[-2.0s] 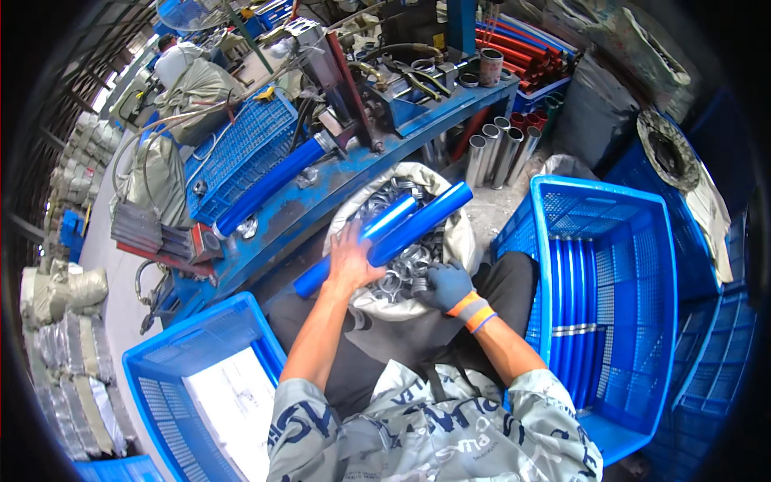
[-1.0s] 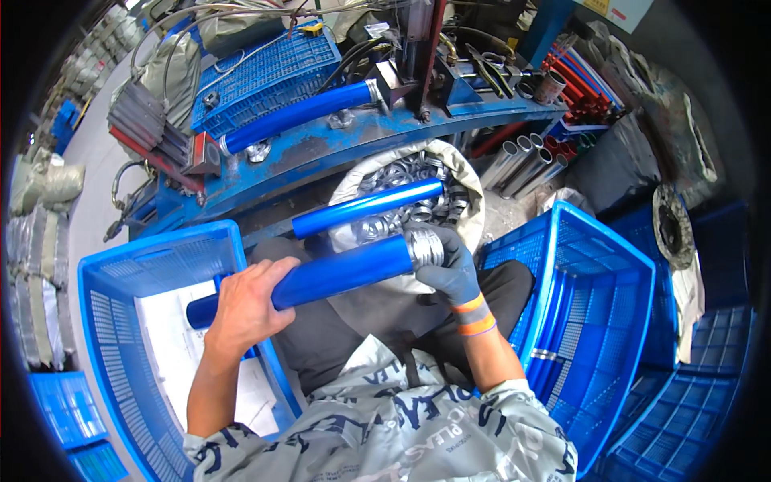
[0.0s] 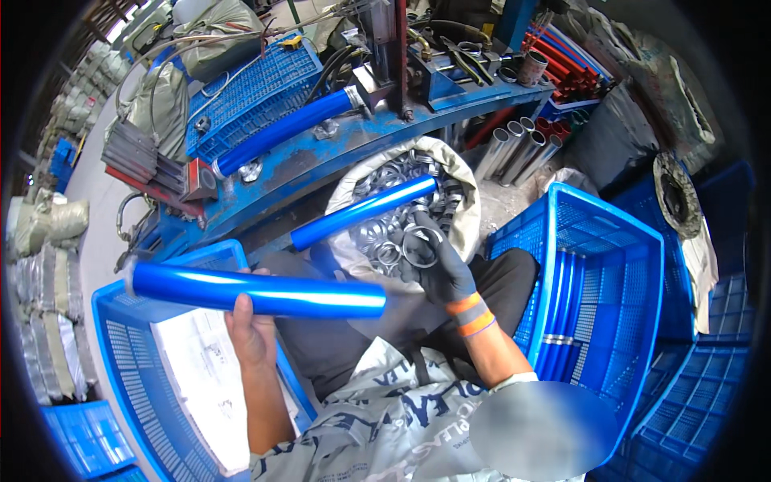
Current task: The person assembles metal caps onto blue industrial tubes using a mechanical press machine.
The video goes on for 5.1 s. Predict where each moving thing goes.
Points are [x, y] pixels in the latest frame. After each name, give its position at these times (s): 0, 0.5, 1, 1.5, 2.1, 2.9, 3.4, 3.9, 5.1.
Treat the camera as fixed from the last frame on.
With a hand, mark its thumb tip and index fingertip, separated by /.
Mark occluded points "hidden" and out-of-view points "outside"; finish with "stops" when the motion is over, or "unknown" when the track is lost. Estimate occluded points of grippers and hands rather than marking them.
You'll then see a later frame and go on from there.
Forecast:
blue metal tube: [284, 128] [284, 128] [284, 128] [266, 141] [485, 37] [637, 287] [604, 290] [597, 285] [592, 280]
blue metal tube: [255, 293] [286, 289] [267, 282] [228, 277] [282, 152] [286, 123] stops
silver metal ring cap: [130, 276] [172, 321] [168, 317] [166, 332] [184, 191] hidden hidden hidden hidden
silver metal ring cap: [419, 247] [395, 259] [356, 242] [253, 221] [357, 102] hidden hidden hidden hidden
left hand: [240, 299]/[246, 270] [261, 299]/[263, 278] [251, 286]/[256, 270] [199, 299]/[219, 278] [269, 148]/[279, 150] [384, 150]/[380, 145] [581, 242]/[579, 232] [581, 239]/[580, 234] [573, 236]/[576, 231]
right hand: [454, 243]/[415, 219] [395, 300]/[393, 231] [362, 272]/[358, 221] [278, 141]/[280, 110] [421, 128]/[442, 91] [606, 305]/[622, 302] [596, 309]/[613, 306] [585, 286]/[595, 288] [562, 282]/[578, 281]

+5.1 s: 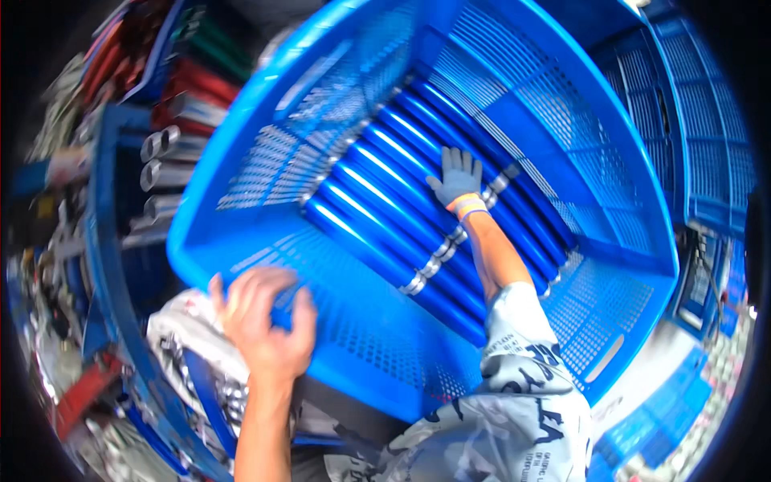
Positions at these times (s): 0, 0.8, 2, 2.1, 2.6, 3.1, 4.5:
blue metal tube: [145, 431] [145, 431] [145, 431] [145, 431] [145, 431] [145, 431] [160, 427]
blue metal tube: [211, 404] [237, 414] outside outside outside outside outside
silver metal ring cap: hidden [144, 441] [144, 441] [144, 441] [144, 441] [144, 441] [132, 399]
silver metal ring cap: hidden hidden hidden hidden hidden [265, 369] [223, 430]
left hand: [302, 294]/[293, 287] [242, 408]/[224, 397] outside outside outside outside outside
right hand: [431, 179]/[449, 148] [277, 411]/[254, 395] outside/[222, 470] outside/[232, 472] [284, 403]/[273, 396] [250, 423]/[239, 419] [152, 420]/[134, 422]

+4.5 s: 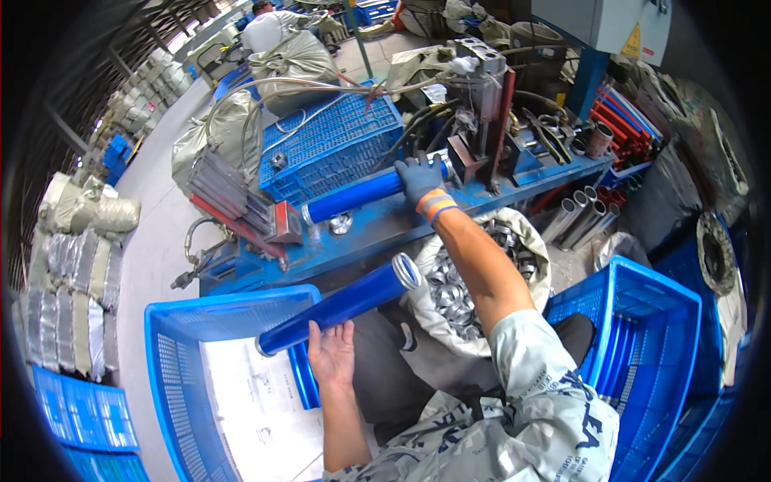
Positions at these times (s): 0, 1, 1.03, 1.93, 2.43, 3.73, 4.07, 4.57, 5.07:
blue metal tube: [373, 189] [369, 194] [376, 196] [535, 422] hidden hidden hidden hidden hidden
blue metal tube: [337, 307] [370, 194] [377, 196] [364, 194] stops
blue metal tube: hidden hidden hidden hidden hidden [304, 390] [287, 400] [354, 331] [453, 286]
blue metal tube: hidden hidden hidden hidden hidden [290, 394] [269, 407] [296, 315] [432, 270]
silver metal ring cap: [261, 346] [290, 224] [295, 224] hidden hidden hidden hidden hidden [303, 230]
silver metal ring cap: [407, 271] [442, 169] [446, 172] hidden hidden [400, 158] stops
left hand: [307, 324]/[320, 308] [369, 189]/[371, 197] [372, 191]/[376, 196] [376, 286]/[368, 281] [407, 334]/[399, 326] [297, 428]/[304, 425] [278, 448]/[283, 443] [246, 389]/[250, 375] [390, 310]/[390, 305]
right hand: [405, 184]/[397, 158] [646, 343]/[658, 327] [657, 360]/[671, 346] [527, 458]/[534, 456] [599, 376]/[608, 366] [485, 324]/[491, 307] [492, 322]/[493, 312] [465, 318]/[469, 312] [484, 319]/[487, 310]

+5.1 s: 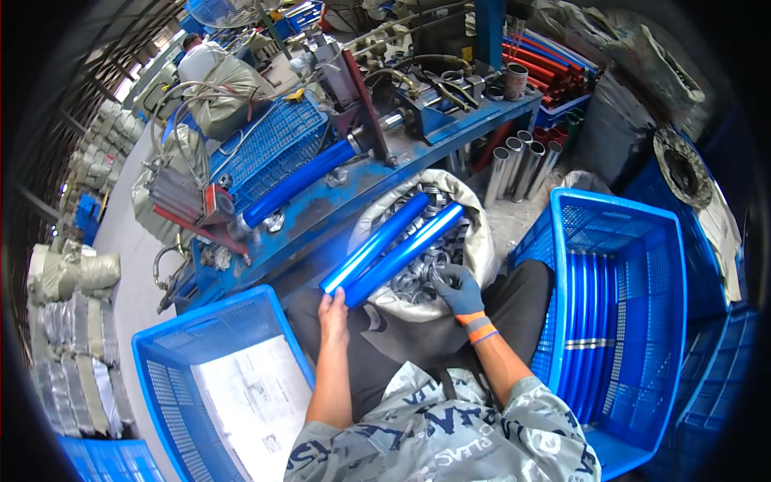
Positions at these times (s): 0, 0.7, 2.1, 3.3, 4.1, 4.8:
blue metal tube: [401, 255] [190, 278] [291, 294] [257, 330] [311, 331] [271, 322]
blue metal tube: [375, 243] [397, 263] stops
silver metal ring cap: [354, 143] [354, 143] [354, 143] [354, 143] [354, 143] [335, 152]
silver metal ring cap: [441, 277] hidden [307, 253] [158, 342] [219, 357] [219, 365]
silver metal ring cap: hidden hidden hidden [430, 286] [405, 299] [334, 278]
left hand: [341, 288]/[343, 284] [159, 257]/[150, 241] [308, 326]/[286, 281] [238, 333]/[243, 318] [288, 339]/[298, 323] [248, 341]/[265, 324]
right hand: [437, 284]/[441, 275] [461, 268]/[456, 257] [417, 297]/[413, 288] [441, 278]/[429, 278] [407, 319]/[401, 273] [299, 186]/[309, 154]

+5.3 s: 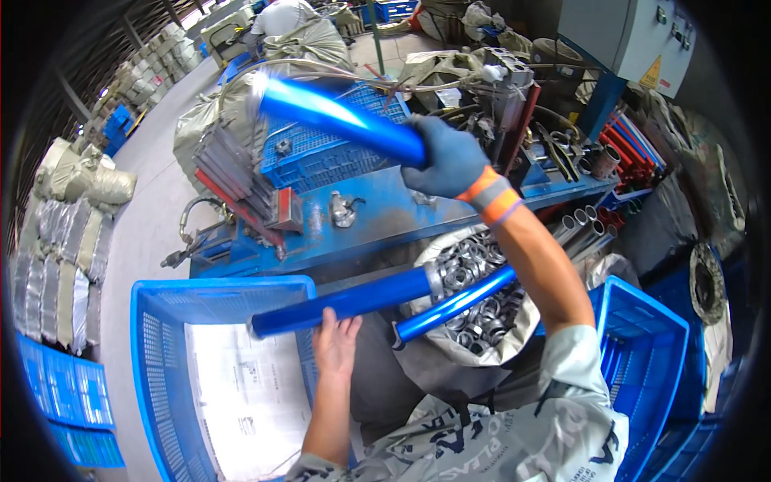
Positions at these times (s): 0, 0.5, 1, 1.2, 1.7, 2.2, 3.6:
blue metal tube: [349, 124] [655, 246] [614, 397] [570, 442] [553, 442] hidden hidden
blue metal tube: [346, 302] [384, 187] [411, 182] stops
blue metal tube: [460, 302] [460, 302] [460, 302] [460, 302] [507, 280] [437, 238] [377, 376]
silver metal ring cap: [257, 94] [695, 139] [635, 358] hidden hidden hidden hidden
silver metal ring cap: [531, 256] [583, 349] hidden hidden hidden hidden hidden
silver metal ring cap: [253, 328] [300, 209] hidden hidden hidden hidden [339, 208]
silver metal ring cap: [434, 280] [459, 170] hidden hidden hidden hidden [504, 189]
left hand: [325, 312]/[334, 301] [378, 176]/[378, 189] [356, 146]/[362, 159] [433, 202]/[427, 201] [495, 291]/[494, 261] [427, 271]/[412, 234] [405, 364]/[396, 338]
right hand: [411, 165]/[410, 123] [609, 318]/[616, 283] [591, 422]/[608, 418] [550, 462]/[566, 460] [538, 472]/[538, 474] [566, 299]/[570, 283] [513, 357]/[518, 344]

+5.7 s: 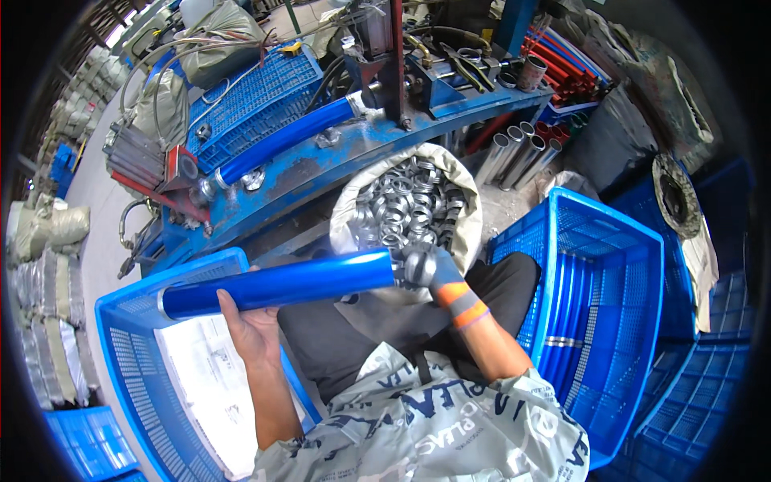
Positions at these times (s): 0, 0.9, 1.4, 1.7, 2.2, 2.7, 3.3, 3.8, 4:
blue metal tube: [287, 137] [287, 137] [287, 137] [287, 137] [260, 151] [371, 20] [560, 168] [610, 336] [565, 360]
blue metal tube: [277, 283] [276, 295] [266, 300] [275, 283] [232, 288] [283, 206] [277, 148] [257, 129] [257, 129]
silver metal ring cap: [218, 180] [218, 180] [218, 180] [218, 180] [198, 192] [270, 132] [579, 37] [639, 307] [583, 318]
silver metal ring cap: [357, 105] [357, 105] [357, 105] [357, 105] [313, 109] [386, 173] [494, 283] hidden hidden
silver metal ring cap: [163, 302] [174, 330] [163, 333] [193, 324] [168, 344] [201, 240] [210, 191] hidden hidden
silver metal ring cap: [413, 268] [390, 264] [373, 268] [363, 244] [317, 234] [382, 175] [352, 113] hidden hidden
silver metal ring cap: hidden [426, 294] [407, 292] [407, 264] hidden hidden hidden hidden hidden
left hand: [218, 294]/[236, 269] [222, 313]/[236, 288] [227, 314]/[237, 291] [229, 304]/[244, 284] [220, 311]/[227, 293] [263, 214]/[266, 211] [267, 143]/[275, 157] [238, 145]/[249, 148] [263, 157]/[272, 160]
right hand: [412, 248]/[395, 254] [413, 280]/[381, 251] [377, 297]/[374, 240] [383, 268]/[376, 243] [298, 147]/[290, 117] [373, 122]/[390, 82] [525, 245]/[535, 219] [582, 354]/[596, 344] [562, 392]/[582, 389]

